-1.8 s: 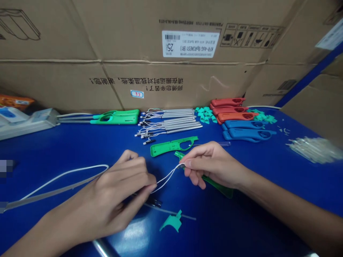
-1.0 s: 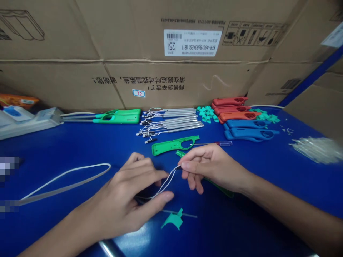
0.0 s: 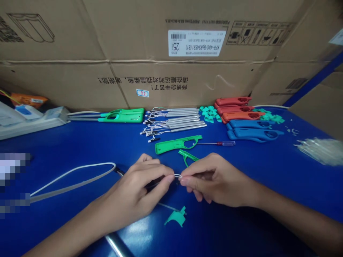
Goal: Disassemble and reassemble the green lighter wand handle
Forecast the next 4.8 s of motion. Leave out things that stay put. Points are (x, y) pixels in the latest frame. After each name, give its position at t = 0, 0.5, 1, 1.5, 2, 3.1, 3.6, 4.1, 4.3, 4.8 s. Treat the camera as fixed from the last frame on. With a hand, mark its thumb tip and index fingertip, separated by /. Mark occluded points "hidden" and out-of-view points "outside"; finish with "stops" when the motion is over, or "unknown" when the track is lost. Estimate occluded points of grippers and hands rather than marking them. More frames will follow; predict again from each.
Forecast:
black igniter insert with white wires: (158, 182) (176, 176) (176, 178) (176, 177) (176, 179) (177, 181) (176, 179) (176, 180) (176, 181) (169, 180)
left hand: (172, 178)/(178, 184) (171, 178)/(179, 175) (169, 179)/(177, 180) (171, 180)/(178, 183) (172, 180)/(178, 182) (172, 182)/(179, 184) (172, 181)/(178, 183) (171, 182)/(178, 183) (172, 181)/(179, 183) (172, 181)/(178, 181)
right hand: (178, 184)/(190, 196) (178, 179)/(189, 195) (177, 186)/(179, 178) (177, 185)/(179, 176) (181, 181)/(178, 181) (184, 183)/(189, 196) (183, 181)/(186, 193) (184, 183)/(194, 197) (183, 185)/(197, 198) (183, 180)/(189, 193)

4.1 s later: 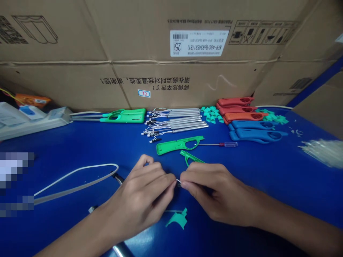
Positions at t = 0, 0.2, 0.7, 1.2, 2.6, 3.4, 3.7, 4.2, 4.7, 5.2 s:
black igniter insert with white wires: (177, 181) (177, 182) (171, 181) (170, 179) (174, 166) (170, 171) (170, 170) (185, 170) (179, 180) (172, 171)
left hand: (173, 183)/(180, 184) (173, 182)/(181, 184) (174, 181)/(180, 182) (173, 181)/(177, 182) (170, 170)/(176, 167) (153, 185)/(169, 165) (155, 172)/(159, 171) (176, 174)/(170, 175) (164, 179)/(159, 179) (160, 163)/(155, 160)
right hand: (186, 184)/(196, 198) (184, 186)/(199, 199) (185, 181)/(190, 195) (187, 178)/(185, 188) (189, 169)/(187, 168) (208, 155)/(209, 150) (212, 148)/(213, 145) (232, 141)/(231, 137) (227, 204)/(224, 195) (193, 191)/(189, 183)

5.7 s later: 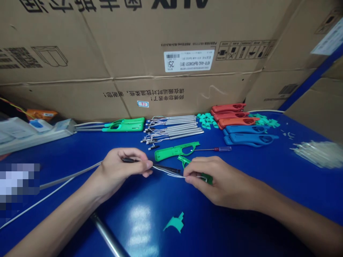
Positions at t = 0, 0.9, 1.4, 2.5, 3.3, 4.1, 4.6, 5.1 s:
black igniter insert with white wires: (165, 170) (167, 170) (165, 168) (173, 172) (199, 130) (179, 160) (178, 159) (181, 158)
silver metal tube: (108, 237) (108, 237) (108, 237) (108, 237) (134, 160) (124, 142) (120, 141) (125, 143)
left hand: (155, 166)/(149, 167) (158, 168)/(151, 169) (156, 166)/(148, 168) (165, 170)/(161, 165) (141, 154)/(146, 151) (129, 136)/(126, 137) (127, 146)/(132, 144) (126, 145)/(131, 145)
right hand: (189, 177)/(187, 184) (185, 179)/(174, 163) (187, 175)/(174, 170) (191, 172)/(196, 190) (206, 140)/(206, 152) (192, 162)/(196, 176) (195, 162)/(200, 178) (196, 161)/(199, 176)

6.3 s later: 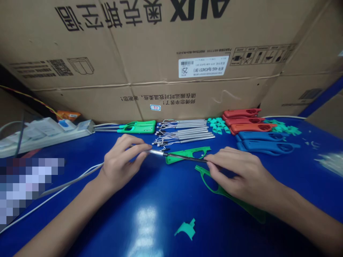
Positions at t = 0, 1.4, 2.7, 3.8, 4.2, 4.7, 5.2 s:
black igniter insert with white wires: (194, 159) (189, 172) (192, 182) (192, 179) (189, 189) (190, 190) (191, 190)
silver metal tube: (145, 150) (158, 165) (164, 176) (164, 175) (163, 177) stops
left hand: (147, 150)/(152, 149) (159, 166)/(166, 165) (168, 179)/(179, 174) (164, 177)/(176, 173) (166, 177)/(168, 186) (168, 180)/(171, 189) (167, 180)/(175, 188)
right hand: (212, 164)/(205, 169) (201, 181)/(197, 179) (195, 184)/(186, 178) (197, 181)/(196, 192) (200, 191)/(202, 207) (199, 191)/(200, 202) (203, 195)/(200, 208)

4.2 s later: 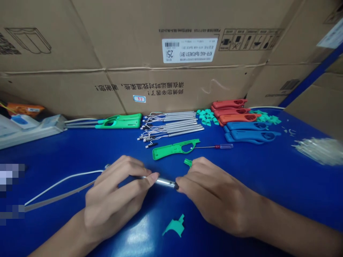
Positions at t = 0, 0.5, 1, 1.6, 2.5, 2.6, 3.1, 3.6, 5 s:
black igniter insert with white wires: (176, 186) (178, 187) (179, 188) (178, 192) (179, 174) (179, 171) (177, 169) (180, 173) (167, 184)
silver metal tube: (145, 177) (145, 179) (145, 180) (145, 181) (147, 170) (146, 169) (146, 171) (145, 182) (128, 191)
green handle half shell: (189, 163) (189, 163) (189, 163) (189, 163) (189, 163) (189, 163) (194, 180) (188, 186) (188, 190)
left hand: (150, 175)/(153, 186) (152, 179)/(156, 190) (150, 179)/(160, 187) (153, 180)/(161, 191) (156, 174)/(163, 168) (156, 174)/(163, 167) (154, 175)/(161, 168) (158, 182)/(166, 176) (154, 191)/(158, 184)
right hand: (188, 187)/(191, 203) (186, 188)/(188, 199) (191, 193)/(189, 204) (192, 194)/(181, 197) (182, 183)/(180, 170) (185, 183)/(183, 165) (186, 197)/(176, 158) (192, 199)/(178, 165) (185, 190)/(178, 193)

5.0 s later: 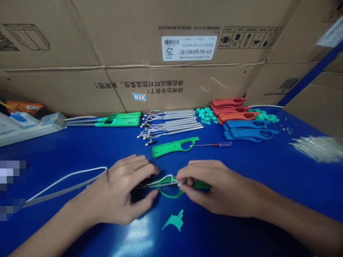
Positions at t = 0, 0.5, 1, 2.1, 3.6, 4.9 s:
black igniter insert with white wires: (167, 180) (165, 177) (165, 175) (160, 167) (168, 170) (168, 171)
silver metal tube: (129, 187) (121, 186) (121, 186) (123, 177) (126, 178) (128, 177)
green handle half shell: (188, 185) (186, 179) (184, 179) (181, 178) (184, 181) (183, 180)
teal plastic trigger: (174, 221) (175, 223) (187, 182) (185, 179) (174, 181) (172, 180)
left hand: (154, 186)/(158, 180) (155, 181)/(158, 182) (155, 180)/(161, 178) (146, 174)/(147, 177) (160, 176)/(161, 181) (160, 176)/(161, 180)
right hand: (184, 185)/(177, 188) (183, 242)/(184, 225) (191, 190)/(198, 189) (188, 188)/(193, 187) (174, 191)/(183, 186) (191, 189)/(179, 194)

